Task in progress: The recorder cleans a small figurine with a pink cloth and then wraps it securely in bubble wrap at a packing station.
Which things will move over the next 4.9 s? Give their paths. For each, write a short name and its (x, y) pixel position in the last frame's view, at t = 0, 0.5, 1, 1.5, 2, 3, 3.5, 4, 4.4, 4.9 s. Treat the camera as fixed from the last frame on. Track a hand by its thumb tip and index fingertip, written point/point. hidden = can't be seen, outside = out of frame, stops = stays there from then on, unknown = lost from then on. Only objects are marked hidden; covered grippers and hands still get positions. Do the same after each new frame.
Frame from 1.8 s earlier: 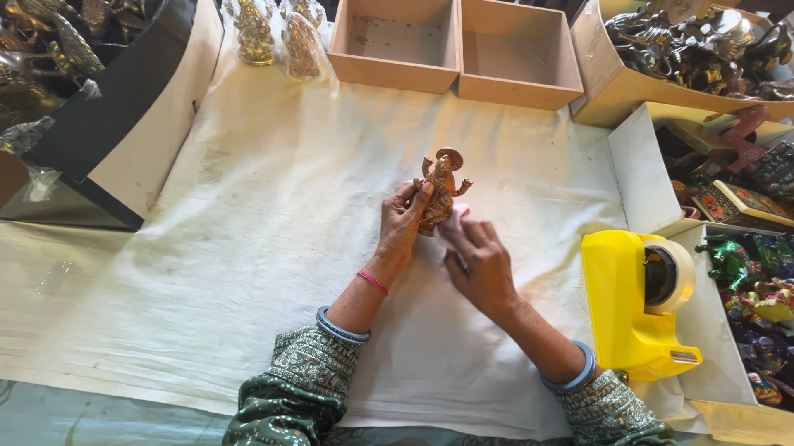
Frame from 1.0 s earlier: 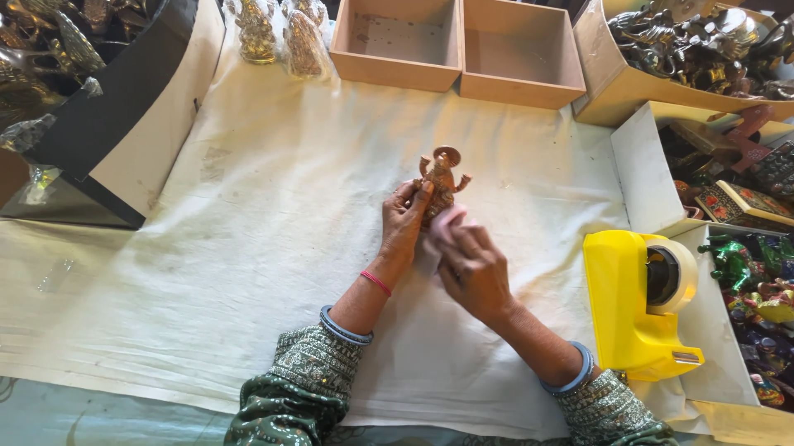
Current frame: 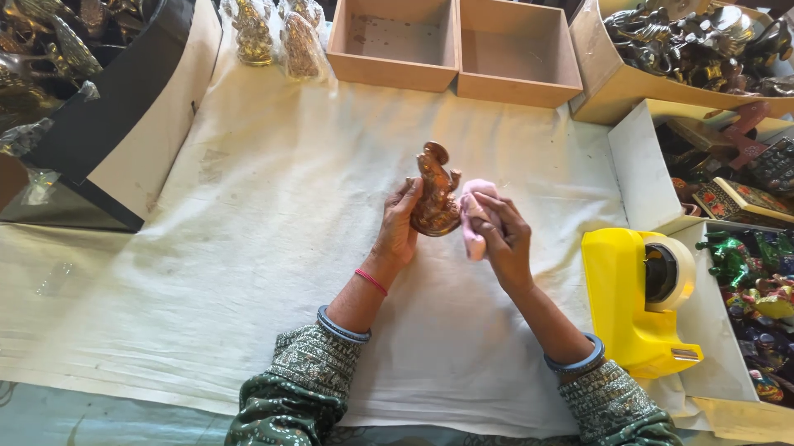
copper-colored deity figurine: (435, 193) (440, 205) (435, 192) (437, 205) (436, 207) (437, 189) (483, 194) (475, 185) stops
pink cloth: (475, 216) (455, 246) (434, 240) (468, 224) (458, 240) (463, 208) (474, 244) (488, 226) (480, 227) (455, 208)
left hand: (417, 180)/(431, 179) (426, 186)/(437, 194) (416, 180)/(426, 193) (422, 183)/(440, 187) (423, 183)/(443, 189) (420, 181)/(428, 157) (428, 192)/(444, 190) (451, 207)/(461, 200) (444, 203)/(447, 195) (432, 198)/(445, 198)
right hand: (480, 221)/(475, 198) (459, 228)/(452, 217) (428, 267)/(418, 249) (471, 219)/(467, 207) (472, 232)/(462, 224) (443, 242)/(462, 195) (475, 222)/(484, 194) (485, 209)/(496, 187) (485, 215)/(497, 204) (448, 239)/(437, 205)

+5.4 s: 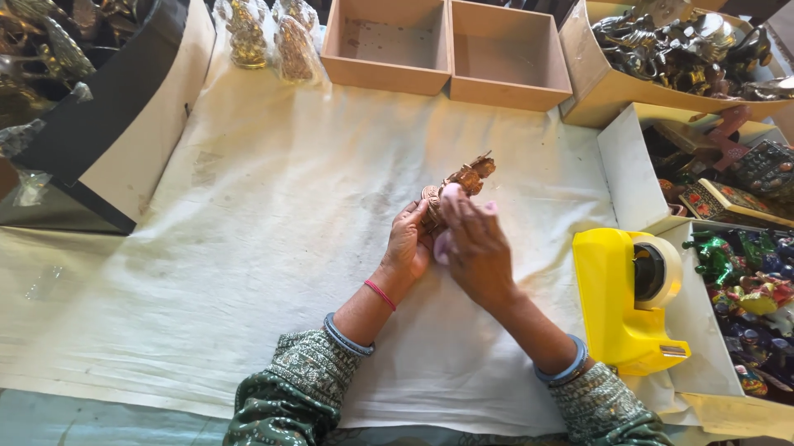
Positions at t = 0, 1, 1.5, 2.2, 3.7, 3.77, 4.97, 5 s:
pink cloth: (450, 217) (481, 213) (472, 211) (498, 199) (500, 214) (488, 214) (457, 244) (455, 246)
right hand: (452, 233)/(445, 197) (491, 227)/(487, 196) (473, 227)/(463, 199) (504, 215)/(492, 184) (521, 216)/(519, 195) (503, 219)/(499, 197) (449, 228)/(468, 192) (448, 229)/(468, 188)

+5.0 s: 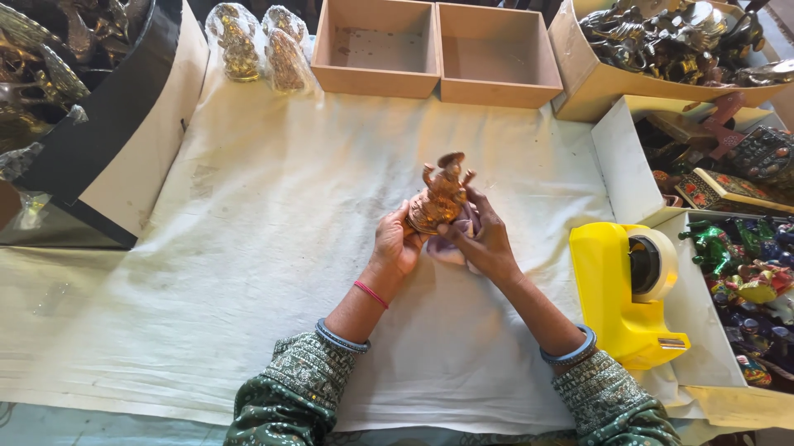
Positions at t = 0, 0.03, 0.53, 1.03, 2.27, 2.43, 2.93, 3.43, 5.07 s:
copper-colored deity figurine: (440, 198) (444, 200) (464, 173) (427, 162) (424, 151) (419, 150) (405, 146) (408, 144) (401, 140)
pink cloth: (450, 243) (449, 245) (470, 225) (450, 212) (482, 237) stops
left hand: (403, 201)/(423, 196) (405, 201)/(425, 196) (449, 231)/(454, 236) (466, 289)/(466, 279) unknown
right hand: (441, 228)/(459, 190) (440, 228)/(459, 187) (455, 193)/(475, 159) (423, 182)/(440, 156) (415, 171)/(447, 121) (413, 167)/(428, 121) (411, 167)/(428, 123) (419, 171)/(434, 128) unknown

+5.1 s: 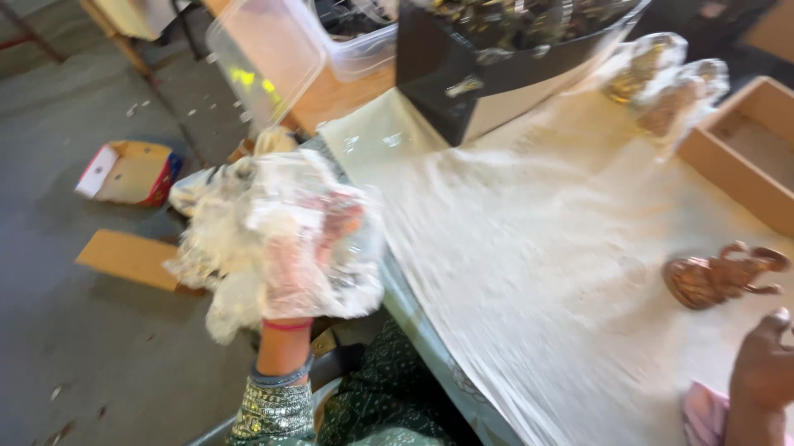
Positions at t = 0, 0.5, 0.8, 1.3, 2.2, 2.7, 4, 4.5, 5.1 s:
clear bubble wrap sheet: (316, 242) (678, 257) (685, 274) (678, 298) (712, 309) (701, 305) (616, 250) (668, 236) (665, 243)
left hand: (325, 219)/(327, 197) (674, 264)/(681, 233) (682, 273)/(680, 215) (690, 301)/(702, 256) (668, 278)/(681, 250) (637, 227)/(643, 224) (623, 251)/(631, 256) (629, 240)/(619, 255) (644, 298)/(656, 287)

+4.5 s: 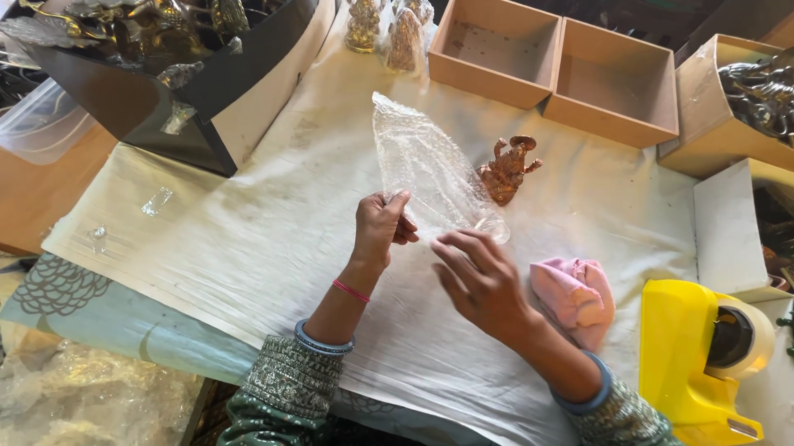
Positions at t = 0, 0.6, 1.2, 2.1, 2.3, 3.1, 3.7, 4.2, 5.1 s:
clear bubble wrap sheet: (429, 171) (429, 180) (432, 213) (452, 231) (439, 225) (459, 225) (483, 208) (480, 190) (513, 173)
left hand: (406, 191)/(407, 208) (439, 237)/(442, 223) (428, 205)/(426, 206) (464, 232)/(459, 232) (453, 219)/(450, 226) (402, 190)/(396, 187) (405, 159)/(421, 148) (430, 136)/(446, 149) (471, 183)/(459, 158)
right hand: (446, 256)/(448, 235) (453, 251)/(457, 228) (458, 244)/(473, 240) (456, 248)/(470, 247) (454, 241)/(468, 239) (512, 204)/(506, 207) (577, 188)/(577, 184) (588, 204)/(588, 170) (576, 193)/(582, 165)

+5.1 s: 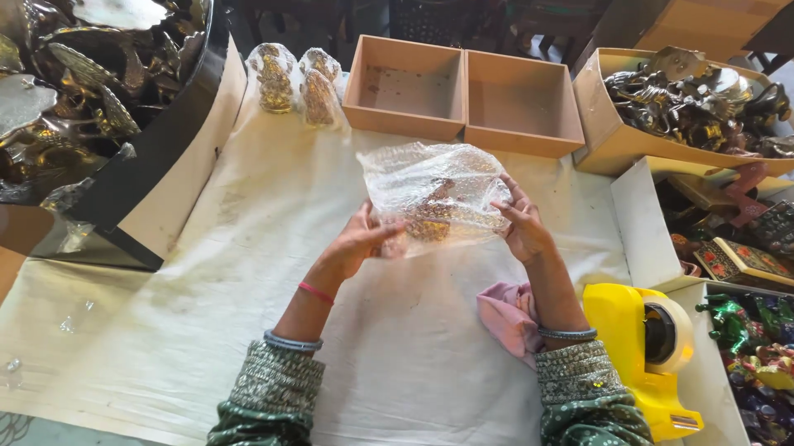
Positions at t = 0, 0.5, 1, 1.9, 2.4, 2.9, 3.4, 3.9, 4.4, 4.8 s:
copper-colored deity figurine: (432, 213) (432, 213) (432, 213) (444, 203) (441, 208) (458, 201) (456, 230) (452, 235) (466, 225) (470, 228)
clear bubble wrap sheet: (434, 195) (436, 213) (431, 208) (438, 215) (436, 217) (438, 200) (441, 232) (440, 243) stops
left hand: (392, 214)/(380, 189) (386, 203)/(361, 159) (389, 234)/(385, 188) (437, 232)/(430, 175) (433, 243)/(425, 194) (344, 191)/(343, 193) (401, 232)/(401, 220) (385, 245)/(380, 240) (396, 272)/(406, 235) (397, 277)/(408, 235)
right hand: (495, 204)/(498, 175) (491, 221)/(494, 179) (485, 224)/(495, 192) (436, 223)/(466, 162) (436, 239)/(442, 210) (458, 234)/(456, 213) (454, 264)/(462, 227) (447, 271)/(455, 232) (462, 260)/(468, 227) (464, 264)/(470, 226)

